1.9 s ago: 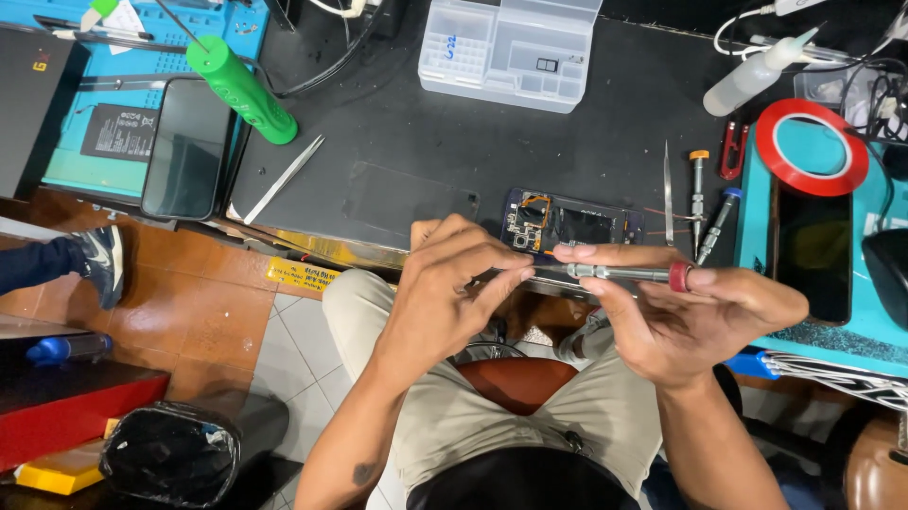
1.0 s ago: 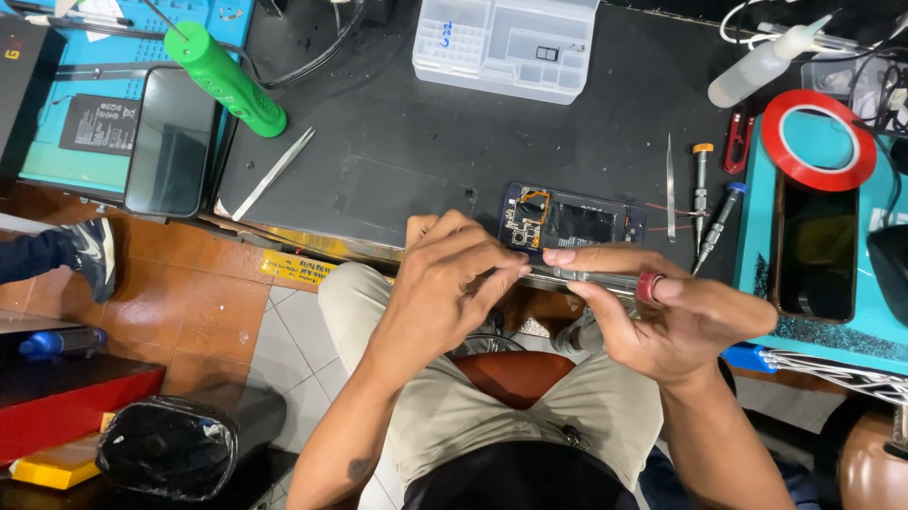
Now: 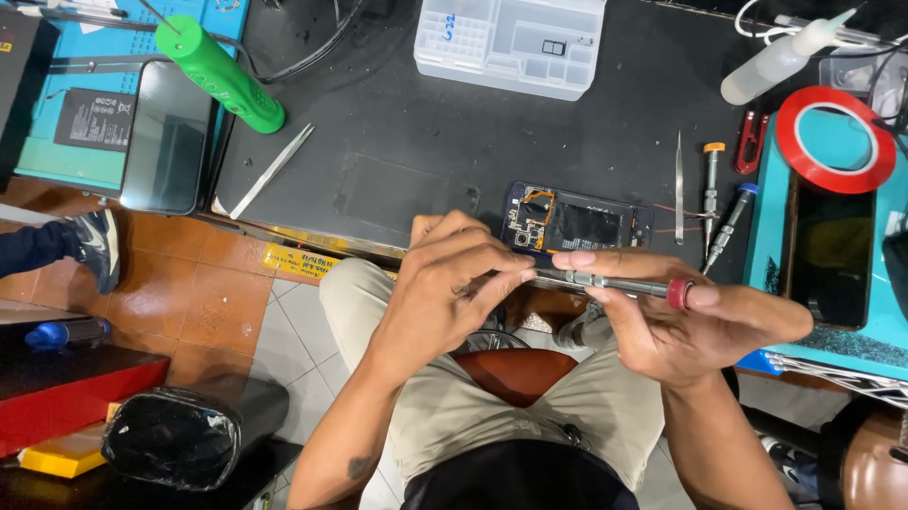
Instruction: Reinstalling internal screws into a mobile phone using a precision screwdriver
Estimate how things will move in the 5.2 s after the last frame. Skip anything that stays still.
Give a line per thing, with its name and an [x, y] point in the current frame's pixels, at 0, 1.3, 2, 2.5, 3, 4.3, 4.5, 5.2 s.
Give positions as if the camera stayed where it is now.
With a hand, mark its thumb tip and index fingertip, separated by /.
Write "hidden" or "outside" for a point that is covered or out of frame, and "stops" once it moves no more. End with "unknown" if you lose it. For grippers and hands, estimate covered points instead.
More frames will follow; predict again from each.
red-capped precision screwdriver: [619, 283] [595, 243] [574, 241] [552, 236] [547, 228] [563, 228] [567, 228] [547, 227]
left hand: [530, 277]/[533, 270] [501, 256]/[507, 249] [492, 263]/[509, 255] [494, 266]/[507, 257] [494, 268]/[509, 255] [496, 273]/[513, 255] [498, 275]/[516, 252] [489, 280]/[517, 254]
right hand: [599, 287]/[686, 285] [577, 251]/[643, 233] [568, 254]/[616, 236] [530, 253]/[566, 229] [520, 243]/[559, 223] [547, 247]/[591, 211] [553, 246]/[602, 210] [531, 248]/[579, 211]

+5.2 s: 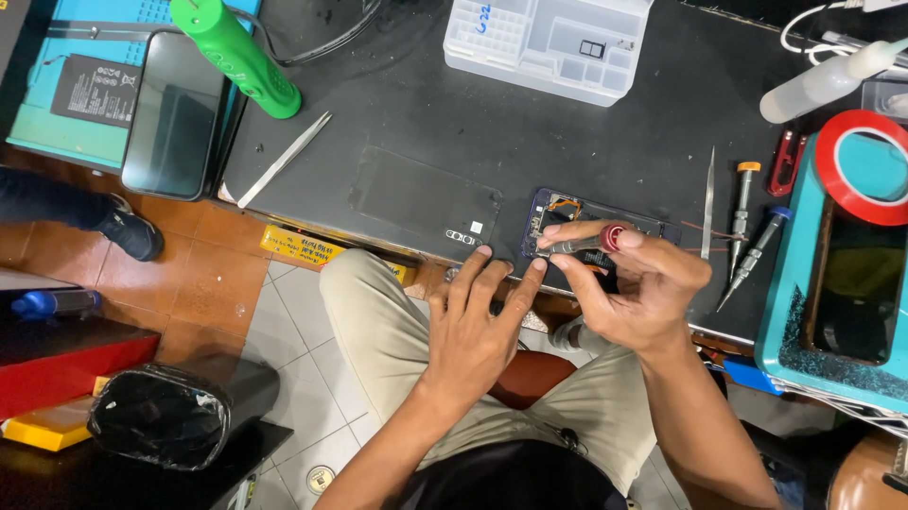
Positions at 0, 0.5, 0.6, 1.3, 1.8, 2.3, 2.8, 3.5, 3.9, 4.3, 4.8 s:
red-capped precision screwdriver: [582, 244] [576, 230] [574, 230] [551, 231] [574, 228] [707, 207] [793, 181] [717, 6] [735, 6] [731, 78] [680, 132]
left hand: [510, 289]/[542, 266] [510, 292]/[541, 265] [511, 292]/[542, 266] [511, 297]/[529, 268] [507, 276]/[509, 257] [537, 213]/[521, 220] [582, 49]/[587, 61] [579, 32]/[588, 30] [591, 21]/[594, 18] [610, 126]/[614, 102] [569, 149]/[567, 150]
right hand: [559, 262]/[621, 232] [553, 244]/[614, 211] [548, 246]/[607, 211] [529, 236]/[560, 214] [557, 240]/[606, 208] [693, 200]/[800, 222] [759, 179]/[882, 189] [698, 14]/outside [718, 7]/outside [713, 79]/[827, 66] [671, 136]/[737, 116]

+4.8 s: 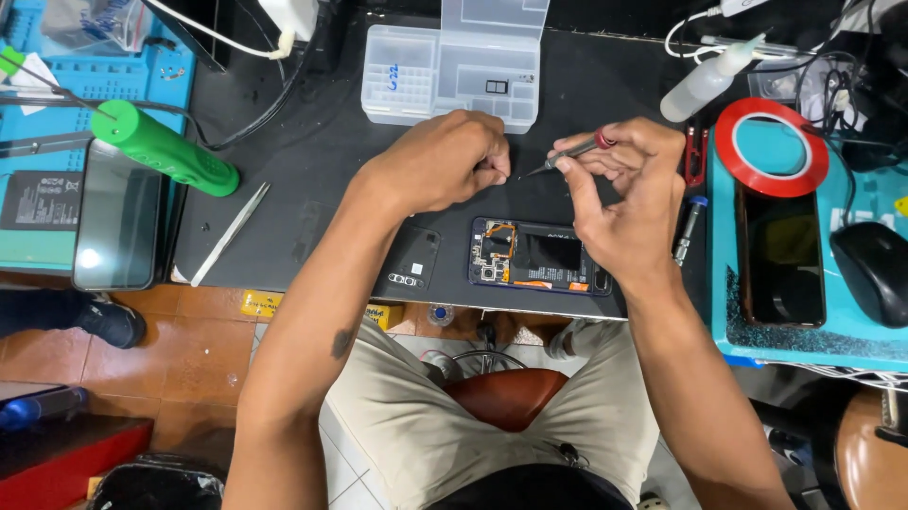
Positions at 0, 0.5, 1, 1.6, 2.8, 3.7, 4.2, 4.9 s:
red-capped precision screwdriver: [570, 153] [560, 160] [582, 158] [579, 175] [489, 255] [484, 254] [469, 264] [477, 274]
left hand: [491, 178]/[490, 180] [499, 190]/[504, 182] [514, 174]/[507, 178] [501, 200]/[508, 184] [467, 229]/[469, 220] [468, 229]/[468, 222] [468, 228]/[466, 221] [482, 184]/[490, 192]
right hand: [566, 157]/[611, 133] [556, 166]/[609, 155] [576, 166]/[646, 155] [570, 176]/[649, 166] [486, 270]/[496, 255] [460, 274]/[501, 257] [455, 285]/[477, 266] [466, 284]/[489, 276]

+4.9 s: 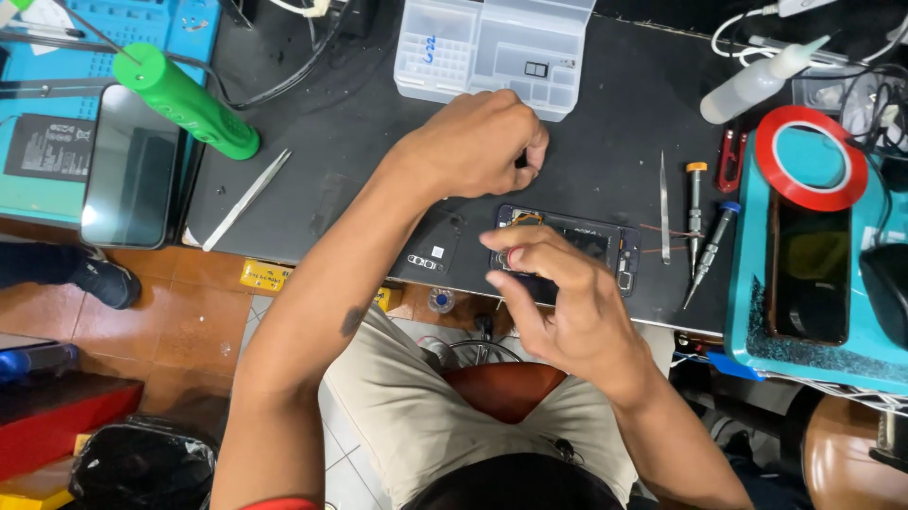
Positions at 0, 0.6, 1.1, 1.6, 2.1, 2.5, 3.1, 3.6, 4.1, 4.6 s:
red-capped precision screwdriver: [508, 259] [513, 251] [521, 239] [559, 225] [577, 224] [669, 203] [584, 263] [585, 262] [593, 268] [528, 340]
left hand: [510, 167]/[518, 176] [525, 107]/[527, 106] [406, 238]/[402, 246] [462, 248]/[460, 239] [496, 242]/[497, 237] [492, 154]/[481, 169] [489, 275]/[516, 195] [492, 265]/[504, 213] [495, 256]/[501, 204] [491, 254]/[499, 204]
right hand: [493, 269]/[523, 262] [503, 261]/[527, 251] [505, 252]/[535, 232] [536, 229]/[619, 219] [549, 221]/[647, 225] [666, 225]/[702, 176] [545, 293]/[573, 208] [549, 288]/[567, 208] [553, 290]/[571, 221] [553, 303]/[509, 273]

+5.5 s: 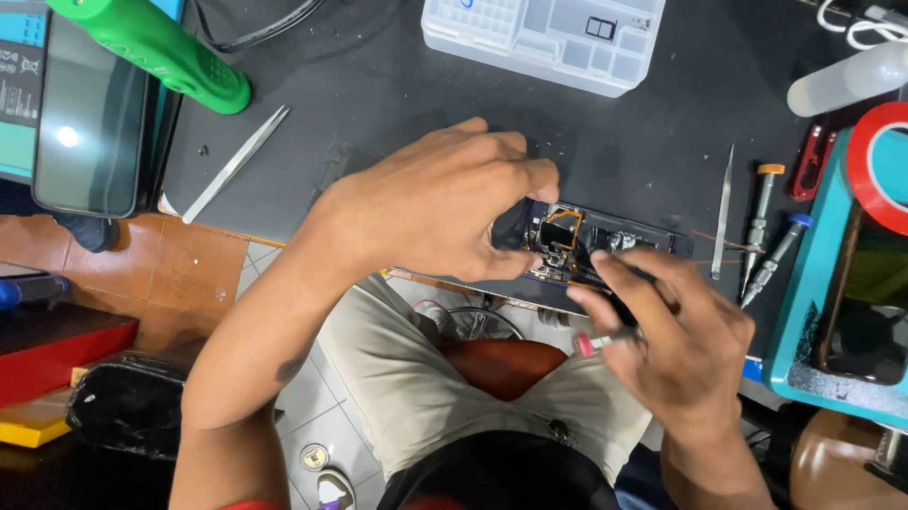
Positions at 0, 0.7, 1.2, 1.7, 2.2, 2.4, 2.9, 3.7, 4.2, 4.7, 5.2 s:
red-capped precision screwdriver: [607, 339] [611, 321] [608, 323] [579, 341] [571, 344] [584, 353] [814, 295] outside [888, 359] [852, 351] [856, 356]
left hand: [529, 269]/[537, 202] [463, 272]/[514, 261] [469, 270]/[500, 266] [503, 272]/[524, 232] [523, 278]/[539, 211] [523, 276]/[542, 210] [534, 136]/[529, 138] [676, 275]/[680, 296] [701, 282]/[691, 295] [702, 297]/[686, 303] [693, 285]/[679, 303]
right hand: [569, 288]/[599, 260] [612, 271]/[589, 258] [599, 270]/[589, 262] [609, 294]/[571, 285] [611, 309]/[565, 284] [614, 333]/[570, 289] [786, 298]/[826, 279] [846, 354]/outside [809, 337]/outside [789, 331]/outside [779, 336]/outside

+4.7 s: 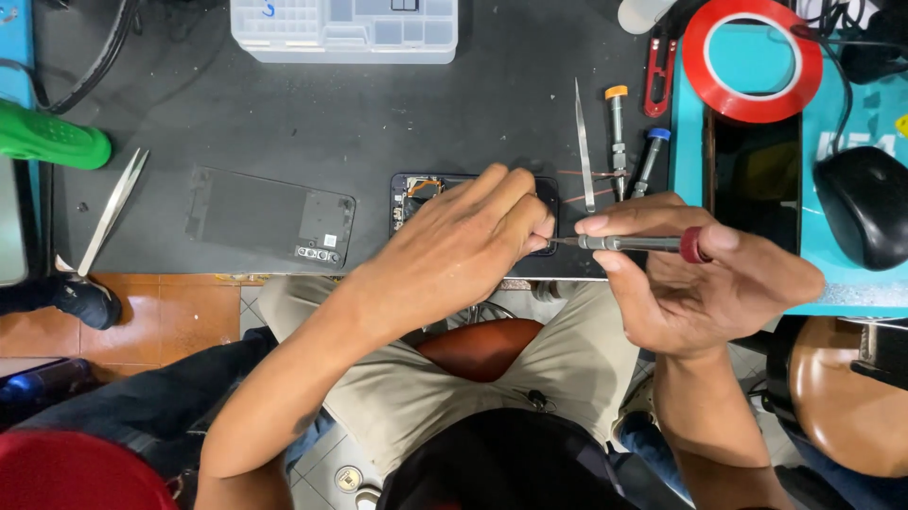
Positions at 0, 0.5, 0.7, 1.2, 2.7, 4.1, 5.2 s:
red-capped precision screwdriver: [634, 244] [632, 247] [655, 256] [655, 268] [620, 277] [579, 248] [555, 253]
left hand: [538, 230]/[522, 239] [528, 221]/[518, 241] [530, 230]/[514, 237] [523, 256]/[497, 260] [529, 257]/[531, 259] [491, 283]/[520, 249] [485, 332]/[469, 274]
right hand: [599, 241]/[707, 246] [590, 248]/[715, 256] [614, 256]/[748, 258] [624, 264]/[748, 273] [604, 275]/[699, 297] [565, 263]/[614, 237] [567, 260]/[594, 260]

